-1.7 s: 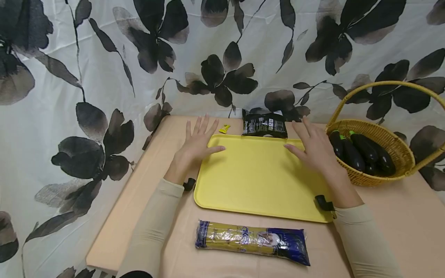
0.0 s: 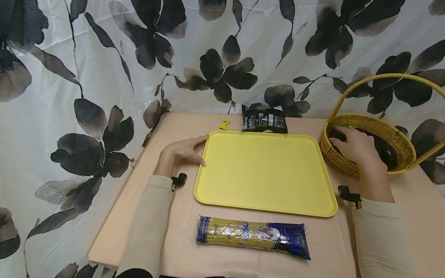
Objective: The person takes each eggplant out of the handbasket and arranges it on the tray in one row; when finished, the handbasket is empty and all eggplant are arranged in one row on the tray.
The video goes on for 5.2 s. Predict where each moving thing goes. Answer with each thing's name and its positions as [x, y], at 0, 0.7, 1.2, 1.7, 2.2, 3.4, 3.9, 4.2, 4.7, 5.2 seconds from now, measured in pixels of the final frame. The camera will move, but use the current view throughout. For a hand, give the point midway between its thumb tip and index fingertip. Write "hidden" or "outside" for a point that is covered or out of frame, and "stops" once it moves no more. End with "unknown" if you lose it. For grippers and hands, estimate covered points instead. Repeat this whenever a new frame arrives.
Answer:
small dark purple eggplant: hidden hidden [340, 138] [340, 136] [340, 137] [307, 133] [273, 138] [258, 143] [240, 149] [229, 155]
right hand: [334, 131] [334, 133] [338, 130] [335, 132] [336, 133] [302, 134] [268, 139] [253, 145] [234, 150] [222, 154]

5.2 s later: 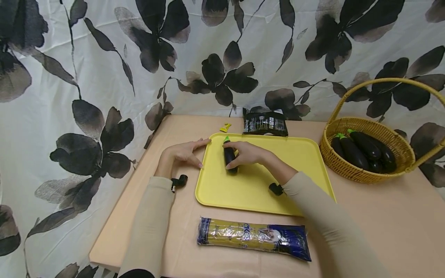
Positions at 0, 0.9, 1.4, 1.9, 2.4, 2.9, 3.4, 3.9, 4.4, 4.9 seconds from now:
small dark purple eggplant: [229, 157] [219, 158] stops
right hand: [223, 156] [211, 157] [209, 156] [217, 150] [241, 140] [280, 129] [307, 124] [325, 125] [341, 130] [347, 141]

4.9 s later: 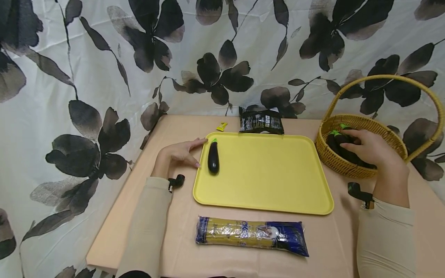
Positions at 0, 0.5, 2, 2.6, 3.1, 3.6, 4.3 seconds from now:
plump dark purple eggplant: [347, 148] [347, 147] [341, 143] [344, 134] [335, 127] [309, 128] [282, 133]
right hand: [342, 138] [343, 143] [340, 145] [340, 137] [331, 130] [308, 127] [281, 131]

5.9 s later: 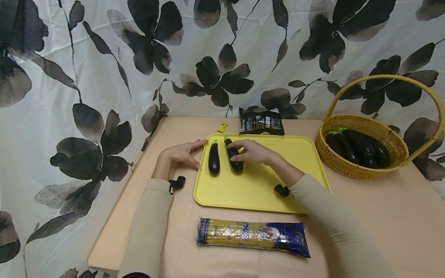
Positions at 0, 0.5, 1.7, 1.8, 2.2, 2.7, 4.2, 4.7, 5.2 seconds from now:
plump dark purple eggplant: [234, 155] [229, 158] stops
right hand: [228, 154] [223, 156] [222, 156] [221, 157] [220, 157] [225, 151] [322, 120] [339, 121] [349, 128]

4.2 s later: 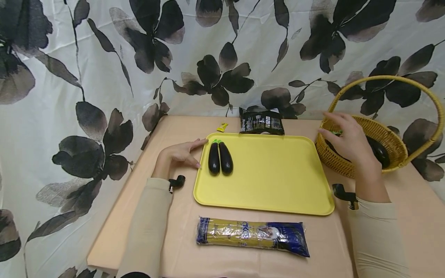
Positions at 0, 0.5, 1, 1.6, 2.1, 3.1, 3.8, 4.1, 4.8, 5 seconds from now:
long dark purple eggplant: hidden hidden [356, 139] [353, 140] [352, 140] [352, 133] [350, 131] [347, 127] [328, 129] [320, 129]
right hand: [322, 120] [339, 121] [350, 129] [350, 136] [350, 137] [350, 128] [347, 126] [348, 123] [326, 126] [318, 128]

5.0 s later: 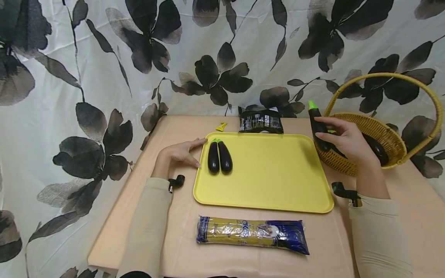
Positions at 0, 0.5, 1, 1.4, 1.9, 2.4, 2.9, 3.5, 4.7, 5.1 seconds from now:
long dark purple eggplant: [318, 127] [300, 132] [286, 137] [270, 142] [257, 147] [247, 153] [242, 158] [239, 158] stops
right hand: [317, 126] [297, 131] [281, 137] [265, 143] [252, 146] [241, 152] [236, 157] [232, 157] [241, 142] [265, 133]

